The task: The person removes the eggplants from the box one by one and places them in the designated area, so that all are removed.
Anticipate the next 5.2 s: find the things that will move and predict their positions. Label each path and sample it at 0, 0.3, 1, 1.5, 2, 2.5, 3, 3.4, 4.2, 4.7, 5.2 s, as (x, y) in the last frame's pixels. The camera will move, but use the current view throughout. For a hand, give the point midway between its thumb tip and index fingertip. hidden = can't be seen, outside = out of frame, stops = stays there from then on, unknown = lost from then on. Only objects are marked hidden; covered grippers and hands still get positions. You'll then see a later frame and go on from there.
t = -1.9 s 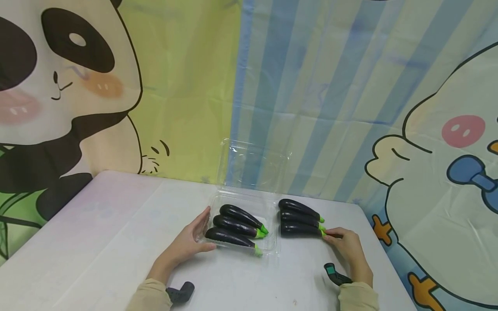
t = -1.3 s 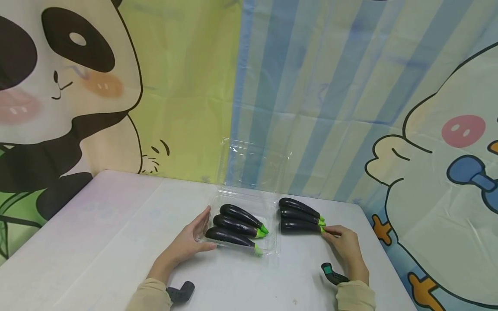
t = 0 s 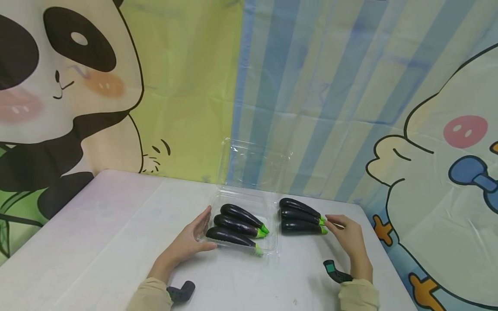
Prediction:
right hand: (325, 220) (314, 214) (272, 218) (260, 223) (259, 224) (259, 228) (260, 229) (258, 226) (255, 224) stops

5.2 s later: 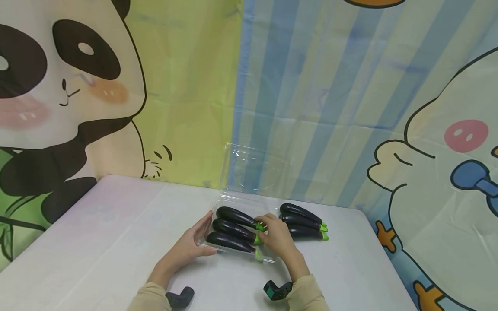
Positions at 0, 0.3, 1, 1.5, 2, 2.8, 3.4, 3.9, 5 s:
dark purple eggplant with green stem: (238, 216) (238, 216) (239, 214) (239, 214) (243, 209) (268, 207) (293, 208) (311, 216) (305, 244)
right hand: (255, 227) (255, 225) (256, 222) (258, 220) (264, 216) (294, 207) (320, 208) (338, 219) (328, 243)

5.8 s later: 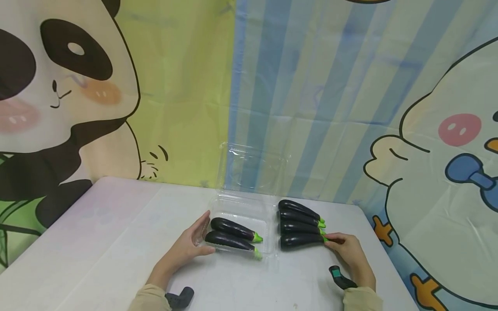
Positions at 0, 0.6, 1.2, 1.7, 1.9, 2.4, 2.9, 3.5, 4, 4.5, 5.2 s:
right hand: (323, 242) (324, 239) (323, 238) (322, 239) (323, 238) (324, 237) (328, 221) (285, 210) (256, 227) (251, 236) (251, 238)

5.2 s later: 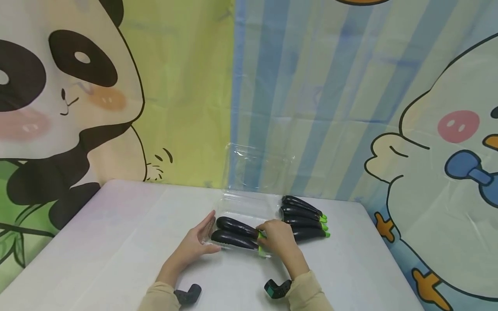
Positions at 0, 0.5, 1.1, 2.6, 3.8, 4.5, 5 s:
dark purple eggplant with green stem: (239, 227) (239, 226) (239, 225) (238, 223) (239, 221) (245, 215) (257, 209)
right hand: (255, 236) (255, 233) (255, 230) (254, 227) (256, 224) (263, 219) (277, 213)

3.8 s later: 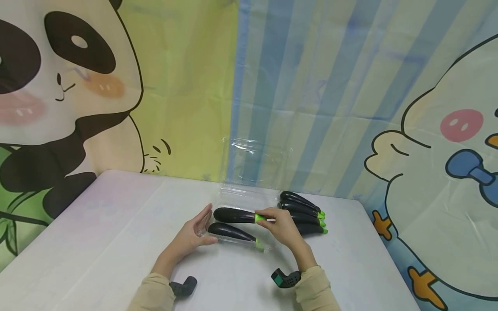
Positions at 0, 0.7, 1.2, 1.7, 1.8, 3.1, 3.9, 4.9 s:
dark purple eggplant with green stem: (237, 215) (243, 210) (256, 203) (268, 200) (271, 199) (302, 198) (310, 217) (306, 244)
right hand: (253, 219) (261, 214) (275, 208) (290, 205) (293, 205) (326, 206) (332, 221) (326, 244)

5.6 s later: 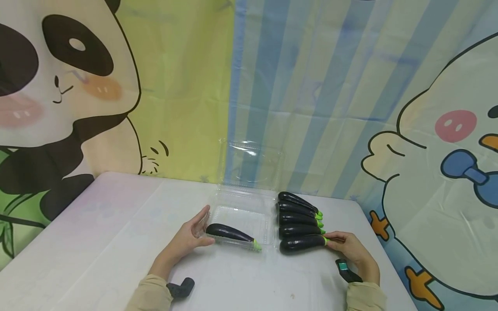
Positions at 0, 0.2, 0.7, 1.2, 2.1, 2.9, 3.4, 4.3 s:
right hand: (323, 242) (323, 242) (324, 240) (322, 237) (320, 236) (321, 236) (321, 236) (324, 229)

